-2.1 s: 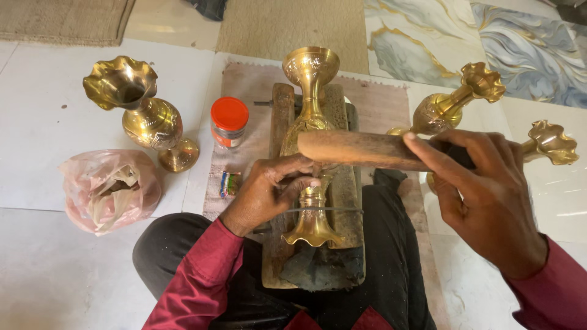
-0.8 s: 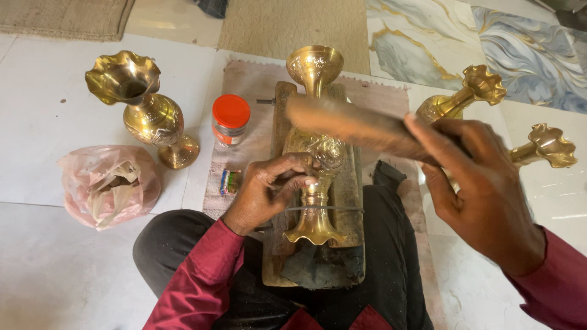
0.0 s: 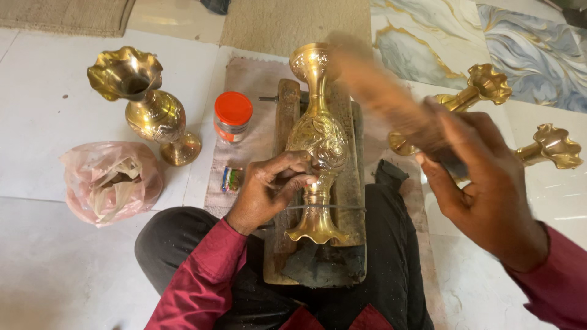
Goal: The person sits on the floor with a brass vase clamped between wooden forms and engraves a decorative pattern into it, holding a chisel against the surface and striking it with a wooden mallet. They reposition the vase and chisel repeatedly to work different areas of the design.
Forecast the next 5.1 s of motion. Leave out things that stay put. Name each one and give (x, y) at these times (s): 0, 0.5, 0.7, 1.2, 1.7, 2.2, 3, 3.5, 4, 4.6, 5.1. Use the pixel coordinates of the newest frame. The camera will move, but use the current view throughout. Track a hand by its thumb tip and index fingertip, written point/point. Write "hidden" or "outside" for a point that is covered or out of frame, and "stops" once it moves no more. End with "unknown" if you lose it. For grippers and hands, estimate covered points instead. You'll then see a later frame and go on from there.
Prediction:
wooden mallet stick: (396, 108) (388, 157) (377, 231) (304, 285) (367, 213) (397, 178) (374, 151) (366, 160) (381, 154) (398, 165) (411, 155)
small wooden-handled chisel: (312, 166) (272, 156) (259, 182) (260, 192) (260, 202) (277, 167) (296, 164) (312, 162) (326, 160) (349, 164) (354, 166)
left hand: (299, 183)/(309, 163) (279, 164)/(265, 146) (270, 182)/(265, 178) (282, 235)/(280, 225) (264, 215)/(261, 215) (284, 176)/(285, 155) (300, 172)/(296, 156) (316, 174)/(318, 163) (325, 169)/(327, 153) (335, 175)/(351, 157) (336, 175)/(355, 160)
right hand: (423, 164)/(414, 115) (417, 192)/(421, 155) (365, 237)/(380, 222) (330, 240)/(335, 232) (348, 233)/(349, 224) (401, 222)/(424, 178) (423, 190)/(400, 152) (420, 185)/(407, 162) (428, 183)/(415, 158) (411, 201)/(423, 169) (411, 191)/(429, 162)

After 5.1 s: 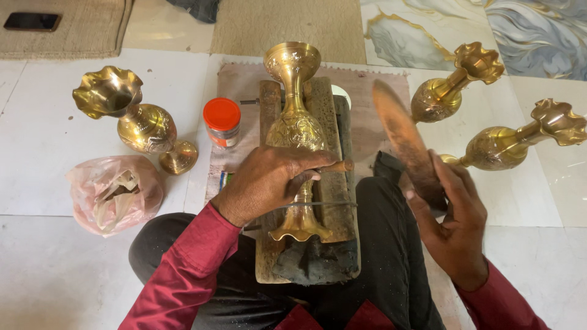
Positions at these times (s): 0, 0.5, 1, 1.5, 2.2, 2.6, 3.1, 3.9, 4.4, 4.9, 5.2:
wooden mallet stick: (408, 147) (353, 149) (341, 148) (358, 137) (371, 164) (411, 171) (378, 176) (393, 171) (371, 184) (387, 179) (421, 185)
small wooden-handled chisel: (332, 168) (305, 166) (295, 164) (286, 163) (333, 170) (332, 173) (333, 170) (339, 169) (341, 172) (346, 176) (351, 173)
left hand: (311, 180)/(332, 159) (303, 175)/(304, 149) (295, 176)/(289, 165) (293, 173)/(290, 158) (313, 180)/(335, 163) (312, 183)/(337, 164) (319, 183)/(338, 164) (315, 180)/(343, 162) (320, 176)/(347, 166) (326, 172)/(349, 170) (319, 171)/(353, 165)
right hand: (413, 194)/(432, 154) (424, 180)/(396, 147) (410, 180)/(370, 145) (422, 181)/(410, 141) (410, 202)/(405, 168) (413, 203)/(430, 174) (404, 213)/(399, 176) (413, 210)/(421, 178) (389, 218)/(390, 181) (400, 216)/(413, 186) (409, 214)/(432, 186)

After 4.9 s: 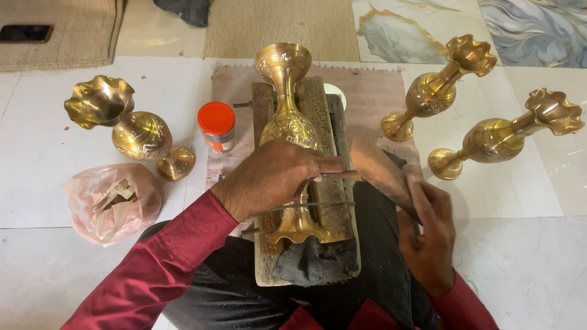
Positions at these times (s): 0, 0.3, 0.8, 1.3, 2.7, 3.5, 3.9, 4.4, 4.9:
wooden mallet stick: (383, 176) (418, 180) (369, 178) (407, 175) (360, 159) (335, 160) (368, 147) (349, 150) (360, 131)
small wooden-handled chisel: (339, 175) (344, 172) (339, 171) (346, 170) (309, 182) (312, 172) (313, 167) (309, 173) (301, 167)
left hand: (319, 172)/(342, 169) (312, 171)/(346, 163) (309, 178)/(343, 161) (312, 178)/(349, 161) (297, 183)/(312, 165) (299, 183)/(308, 168) (301, 180)/(312, 156) (299, 180)/(310, 162) (297, 177)/(302, 155)
right hand: (399, 213)/(410, 182) (407, 211)/(430, 181) (383, 218)/(388, 179) (401, 211)/(418, 179) (398, 191)/(386, 163) (393, 179)/(373, 156) (395, 180)/(408, 142) (395, 184)/(387, 149) (394, 171)/(397, 128)

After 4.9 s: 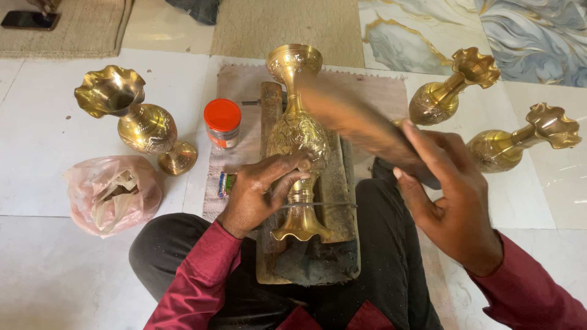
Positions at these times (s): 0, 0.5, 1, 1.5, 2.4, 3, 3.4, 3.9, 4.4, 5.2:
wooden mallet stick: (369, 130) (338, 147) (339, 143) (362, 158) (436, 133) (383, 156) (370, 144) (360, 150) (357, 153) (369, 162)
small wooden-handled chisel: (303, 167) (307, 167) (311, 167) (332, 165) (331, 164) (326, 171) (309, 167) (311, 170) (313, 171) (325, 162)
left hand: (298, 178)/(304, 153) (301, 178)/(308, 157) (298, 180)/(310, 157) (318, 182)/(333, 155) (318, 181)/(334, 153) (310, 185)/(329, 162) (299, 184)/(311, 159) (305, 183)/(313, 163) (302, 184)/(316, 163) (325, 181)/(332, 156)
right hand: (403, 175)/(411, 127) (389, 174)/(385, 132) (395, 174)/(386, 140) (390, 191)/(386, 152) (409, 178)/(434, 136) (398, 194)/(401, 154) (403, 182)/(402, 139) (412, 169)/(398, 144) (412, 178)/(400, 149) (388, 194)/(391, 158)

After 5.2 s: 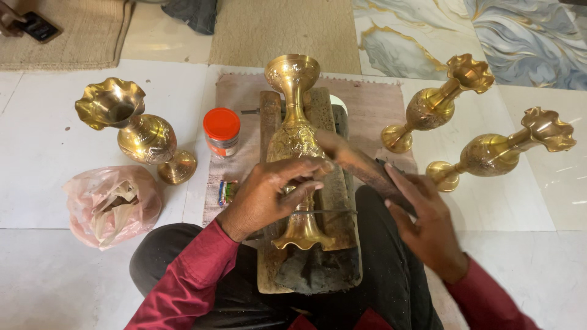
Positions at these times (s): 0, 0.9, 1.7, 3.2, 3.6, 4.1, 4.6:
wooden mallet stick: (365, 170) (449, 143) (382, 184) (387, 219) (402, 213) (363, 190) (398, 178)
small wooden-handled chisel: (318, 171) (339, 173) (334, 178) (357, 195) (357, 195) (329, 186) (336, 187)
left hand: (318, 190)/(325, 164) (317, 190)/(344, 163) (311, 192)/(347, 169) (336, 191)/(375, 193) (327, 195)/(363, 186) (316, 191)/(341, 173) (315, 194)/(340, 177)
right hand: (386, 202)/(388, 164) (411, 199)/(432, 161) (406, 221)/(413, 189) (390, 252)/(410, 225) (403, 246)/(419, 223) (393, 231)/(390, 191) (415, 206)/(431, 168)

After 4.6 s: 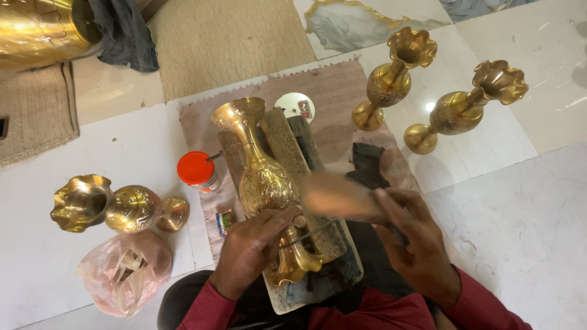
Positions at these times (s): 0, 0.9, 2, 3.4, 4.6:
wooden mallet stick: (350, 202) (329, 209) (325, 197) (318, 195) (311, 210)
small wooden-handled chisel: (297, 220) hidden (281, 212) (282, 221) hidden
left hand: (280, 231)/(297, 211) (288, 226)/(298, 205) (277, 224)/(283, 206) (276, 228)/(285, 212) (273, 228)/(277, 220)
right hand: (376, 223)/(378, 187) (376, 226)/(363, 202) (364, 226)/(351, 195) (359, 222)/(344, 191) (353, 228)/(340, 199)

